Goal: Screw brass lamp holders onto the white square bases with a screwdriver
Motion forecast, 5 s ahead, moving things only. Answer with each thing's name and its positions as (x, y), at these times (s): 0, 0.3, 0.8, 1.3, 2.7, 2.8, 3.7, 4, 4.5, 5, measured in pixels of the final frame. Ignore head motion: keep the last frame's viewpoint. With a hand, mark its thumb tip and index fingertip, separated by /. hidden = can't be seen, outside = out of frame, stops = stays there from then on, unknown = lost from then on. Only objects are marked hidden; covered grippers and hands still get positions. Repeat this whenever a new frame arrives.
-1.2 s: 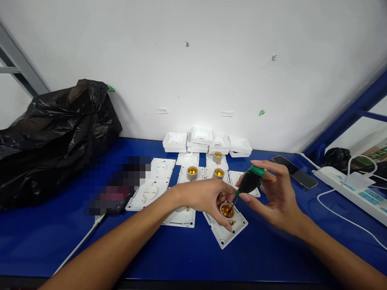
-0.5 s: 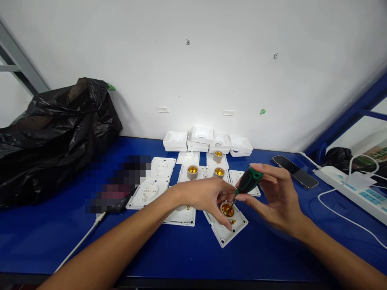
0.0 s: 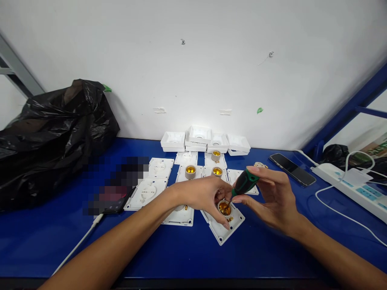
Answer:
right hand: (236, 200)/(254, 173) (234, 201)/(255, 172) (235, 199)/(249, 167) (240, 192)/(244, 160) (239, 194)/(254, 163) (243, 192)/(252, 159) (241, 192)/(256, 162) (243, 192)/(254, 164) (247, 186)/(253, 164) (244, 189)/(254, 164)

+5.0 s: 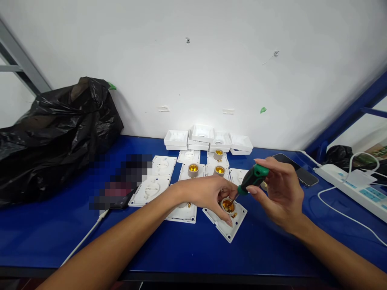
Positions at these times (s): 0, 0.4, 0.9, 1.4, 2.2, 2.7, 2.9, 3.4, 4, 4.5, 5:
right hand: (247, 188)/(258, 163) (245, 191)/(263, 166) (246, 190)/(261, 166) (245, 192)/(257, 165) (244, 191)/(253, 165) (242, 193)/(260, 167) (240, 193)/(254, 165) (242, 192)/(260, 168) (242, 193)/(259, 169) (245, 191)/(254, 164) (243, 189)/(252, 163)

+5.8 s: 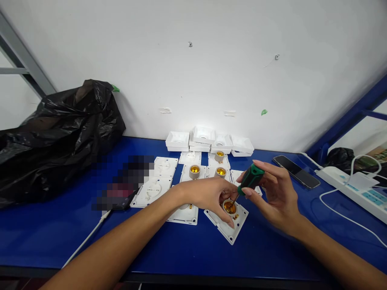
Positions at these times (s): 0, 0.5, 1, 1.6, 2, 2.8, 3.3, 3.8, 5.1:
green and black screwdriver: (249, 180) (250, 180) (251, 182) (250, 180) (251, 176) (256, 168) (256, 163) (271, 154) (266, 160)
white square base with brass holder: (229, 217) (229, 218) (229, 218) (229, 218) (229, 218) (235, 221) (241, 219) (272, 215) (267, 213)
left hand: (235, 232)/(223, 203) (234, 232)/(223, 203) (234, 233)/(224, 203) (235, 233)/(223, 203) (235, 234)/(225, 204) (246, 230)/(230, 206) (241, 230)/(234, 208) (274, 223)/(253, 204) (228, 177)/(224, 170)
right hand: (244, 192)/(255, 162) (245, 191)/(257, 165) (245, 193)/(259, 167) (244, 191)/(257, 165) (246, 184)/(255, 158) (250, 165)/(252, 148) (250, 163)/(253, 146) (266, 153)/(273, 137) (259, 160)/(265, 144)

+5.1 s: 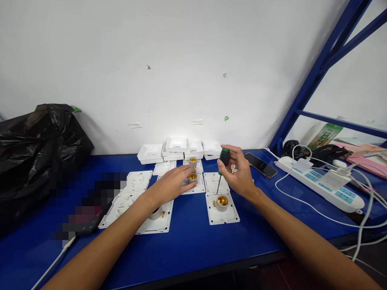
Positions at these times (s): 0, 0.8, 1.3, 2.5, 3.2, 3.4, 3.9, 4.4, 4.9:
green and black screwdriver: (223, 163) (209, 173) (208, 171) (218, 160) (222, 162) (228, 156) (248, 143) (246, 144) (223, 157)
white square base with brass holder: (222, 207) (222, 207) (222, 207) (195, 205) (198, 203) (202, 187) (215, 163) (218, 169) (213, 169)
white square base with brass holder: (193, 182) (192, 173) (191, 175) hidden hidden hidden (191, 182) stops
white square base plate: (216, 183) (216, 183) (216, 183) (216, 183) (216, 183) (216, 183) (216, 183) (216, 183) (220, 198)
left hand: (198, 182)/(197, 176) (197, 170)/(195, 165) (197, 172)/(197, 167) (206, 212)/(200, 201) (209, 209)/(200, 198) (211, 184)/(203, 180) (221, 164)/(216, 162) (222, 173)/(219, 170) (234, 209)/(229, 203)
right hand: (219, 163)/(221, 149) (205, 175)/(208, 159) (203, 177)/(211, 161) (213, 160)/(217, 149) (215, 160)/(219, 152) (222, 153)/(226, 147) (241, 142)/(248, 134) (239, 142)/(246, 134) (216, 159)/(219, 147)

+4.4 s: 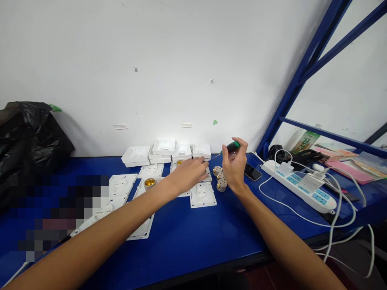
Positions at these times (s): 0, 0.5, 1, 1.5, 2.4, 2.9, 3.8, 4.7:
green and black screwdriver: (231, 148) (208, 161) (223, 152) (234, 147) (226, 151) (224, 152) stops
white square base plate: (203, 195) (201, 203) (195, 215) (193, 226) stops
brass lamp holder: (221, 185) (221, 185) (221, 185) (225, 181) hidden hidden (205, 197) (204, 196)
left hand: (209, 177)/(205, 173) (218, 213)/(214, 207) (222, 226)/(207, 228) (227, 193)/(228, 187) (220, 204)/(219, 204) (213, 204)/(216, 206) (211, 201)/(204, 192) (204, 221)/(192, 202)
right hand: (224, 147)/(231, 139) (202, 163)/(205, 151) (217, 151)/(225, 143) (229, 144)/(237, 139) (220, 149)/(228, 143) (218, 151)/(225, 145) stops

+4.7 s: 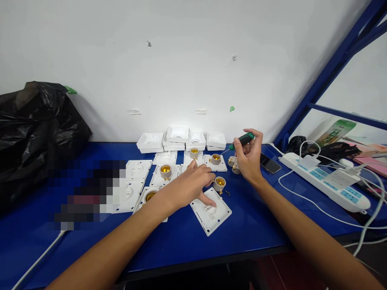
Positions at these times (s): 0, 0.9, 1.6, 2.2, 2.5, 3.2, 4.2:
brass lamp holder: (220, 184) (220, 184) (219, 185) (218, 186) (218, 186) (219, 185) (216, 194)
left hand: (219, 209)/(207, 190) (218, 207)/(214, 201) (222, 191)/(227, 185) (215, 228)/(221, 217) (209, 231)/(219, 216) (226, 216)/(221, 203) (228, 202)/(227, 194)

